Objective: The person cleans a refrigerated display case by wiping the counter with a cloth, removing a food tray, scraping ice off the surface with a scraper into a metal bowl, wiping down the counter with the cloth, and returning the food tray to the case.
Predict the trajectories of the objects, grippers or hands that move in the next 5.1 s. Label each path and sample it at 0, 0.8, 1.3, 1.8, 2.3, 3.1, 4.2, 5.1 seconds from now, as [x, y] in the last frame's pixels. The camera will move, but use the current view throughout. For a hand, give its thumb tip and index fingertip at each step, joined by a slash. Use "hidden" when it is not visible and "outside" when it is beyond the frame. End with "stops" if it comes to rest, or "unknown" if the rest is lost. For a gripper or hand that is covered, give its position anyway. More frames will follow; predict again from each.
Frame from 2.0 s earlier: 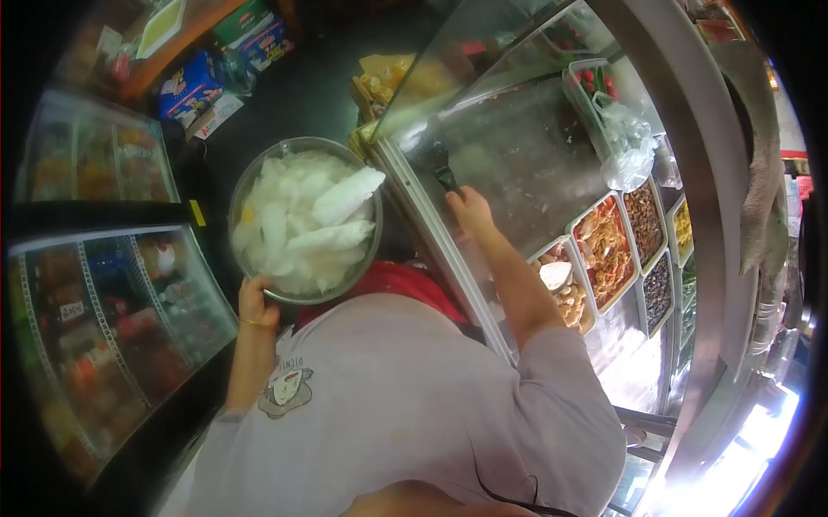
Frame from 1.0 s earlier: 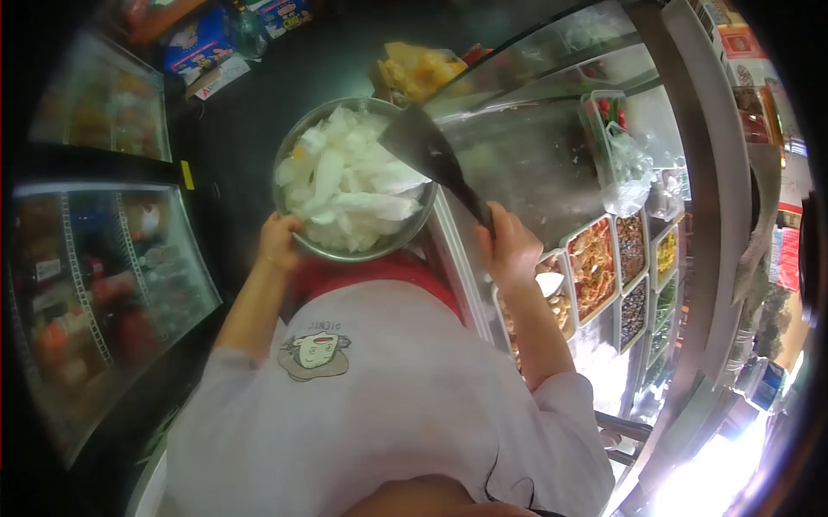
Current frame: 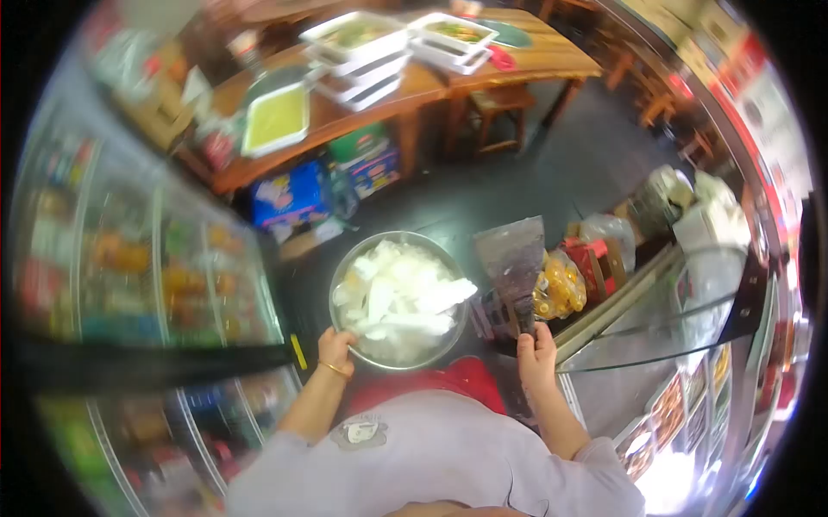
metal bowl of ice: [399, 300] [525, 69] [567, 33] [545, 21] [538, 16] [518, 8] hidden hidden
metal scraper with black handle: [516, 277] [595, 60] [613, 50] [576, 30] [540, 20] [524, 4] hidden hidden
red cloth: [501, 59] [501, 59] [501, 59] [501, 59] [501, 59] [465, 143] [448, 405] outside
left hand: [353, 340]/[352, 320] [456, 107]/[459, 106] [514, 59]/[514, 63] [519, 57]/[515, 56] [520, 53]/[515, 51] [453, 140]/[449, 139] [520, 371]/[522, 379] [595, 446]/[603, 440]
right hand: [522, 336]/[523, 331] [566, 104]/[567, 108] [593, 81]/[595, 85] [584, 59]/[585, 60] [551, 47]/[551, 45] [491, 49]/[485, 46] [443, 434]/[463, 429] outside

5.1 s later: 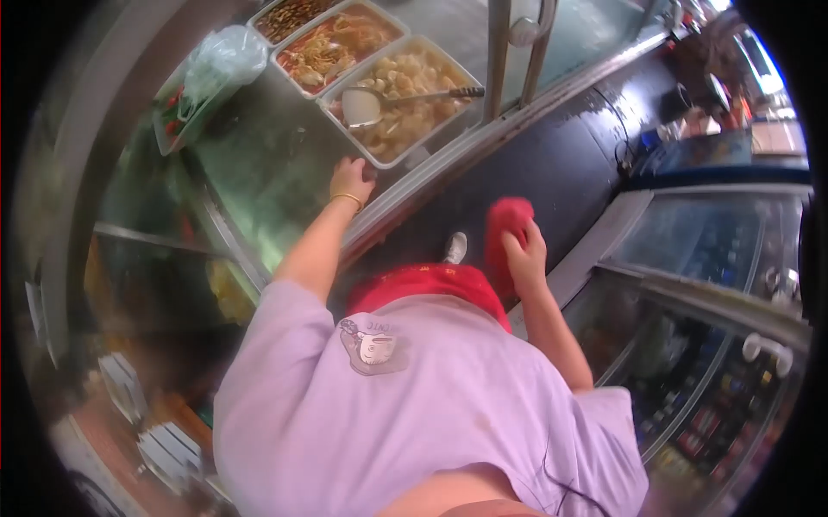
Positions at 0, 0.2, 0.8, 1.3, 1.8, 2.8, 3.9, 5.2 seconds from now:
red cloth: [506, 239] [475, 131] [372, 219] [367, 223] [306, 170] [249, 278] [274, 267] [250, 218]
left hand: [371, 180]/[363, 167] [361, 188]/[351, 179] [315, 197]/[316, 202] [293, 268]/[293, 262] [291, 266]/[281, 256] [336, 230]/[337, 232] [359, 216]/[362, 206] [329, 341]/[326, 335]
right hand: [504, 234]/[511, 217] [466, 150]/[460, 138] [358, 216]/[359, 213] [365, 203]/[354, 194] [306, 178]/[304, 139] [271, 264]/[264, 274] [286, 273]/[276, 291] [247, 210]/[241, 203]

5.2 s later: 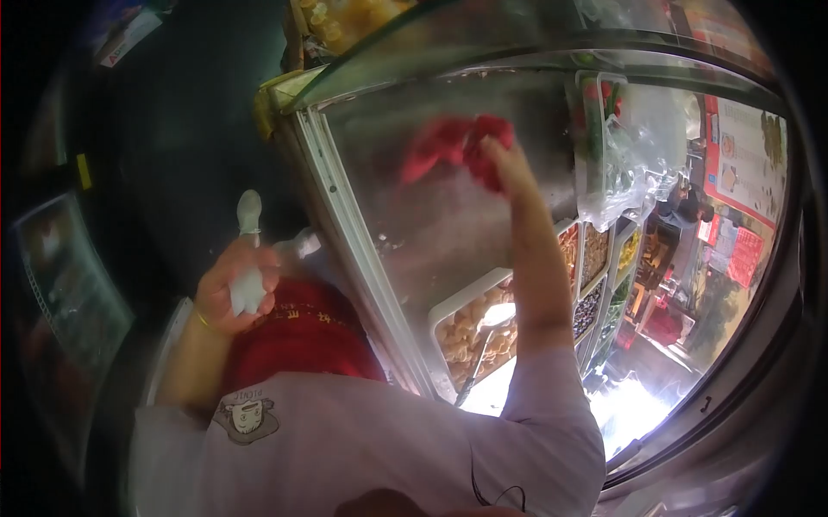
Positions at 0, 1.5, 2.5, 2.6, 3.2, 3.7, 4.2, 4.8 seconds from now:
red cloth: [463, 147] [377, 212] [368, 166] [379, 175] outside hidden hidden hidden
small white clump of ice: [247, 291] [102, 273] hidden hidden hidden hidden hidden hidden
left hand: [231, 260]/[243, 258] [91, 234]/[92, 225] unknown
right hand: [473, 144]/[478, 125] [378, 227]/[377, 227] [356, 121]/[346, 130] [361, 112]/[350, 125] outside unknown

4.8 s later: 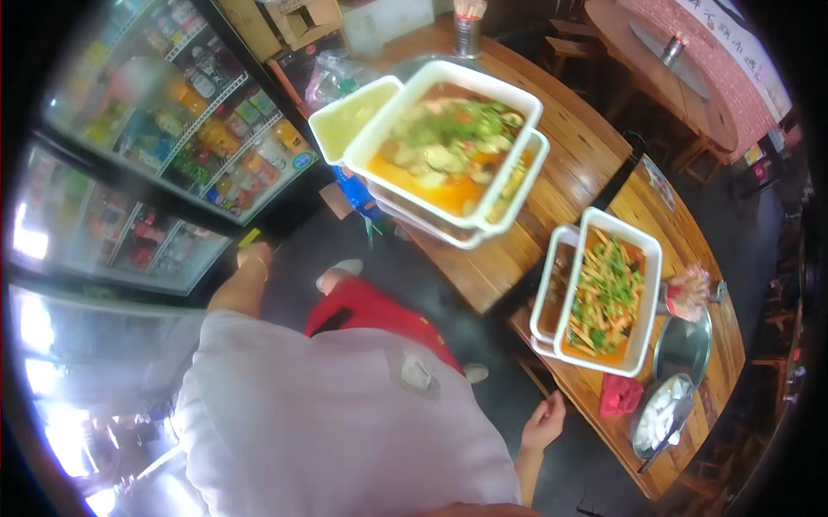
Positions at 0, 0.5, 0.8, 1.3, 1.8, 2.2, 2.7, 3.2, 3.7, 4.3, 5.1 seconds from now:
white tray of yellow broth: [349, 118] [362, 119] [368, 125] [349, 125] [275, 179] [192, 297] [151, 371] [160, 440] [188, 480] [204, 476] [204, 475]
left hand: [262, 242]/[266, 243] [337, 96]/[344, 91] [349, 101]/[353, 94] [327, 109]/[337, 100] [269, 147]/[281, 146] [200, 257]/[207, 268] [169, 368]/[173, 378] [180, 439]/[187, 447] [201, 465]/[209, 471] [196, 461]/[205, 464] [187, 455]/[203, 449]
right hand: [545, 403]/[557, 394] [331, 206]/[335, 204] [376, 148]/[386, 148] [359, 150]/[369, 147] [272, 226]/[284, 224] [180, 322]/[188, 331] [143, 366]/[145, 373] [151, 431]/[154, 437] [191, 491]/[195, 494] [237, 504]/[240, 506] outside

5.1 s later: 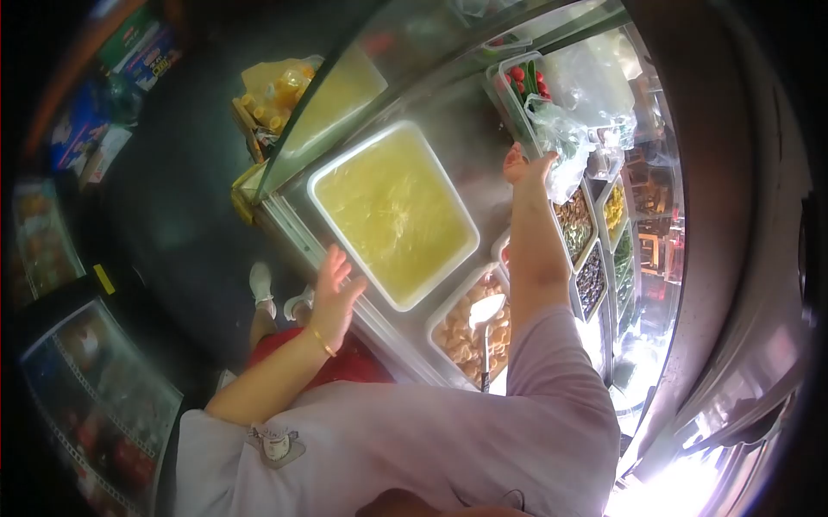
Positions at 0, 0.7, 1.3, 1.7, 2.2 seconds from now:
tray of cucumbers and tomatoes: [533, 112] [520, 140] [481, 151] [474, 142] [474, 142]
crumpled clear plastic bag: [561, 146] [542, 190] [517, 187] [506, 187] [504, 183]
left hand: [359, 278]/[334, 246] [343, 251]/[351, 234] [355, 256]/[346, 244] [358, 255]/[343, 245] [357, 246]/[344, 243]
right hand: [548, 151]/[524, 146] [514, 208]/[504, 192] [488, 194]/[471, 192] [514, 205]/[526, 212] [490, 166]/[508, 156]

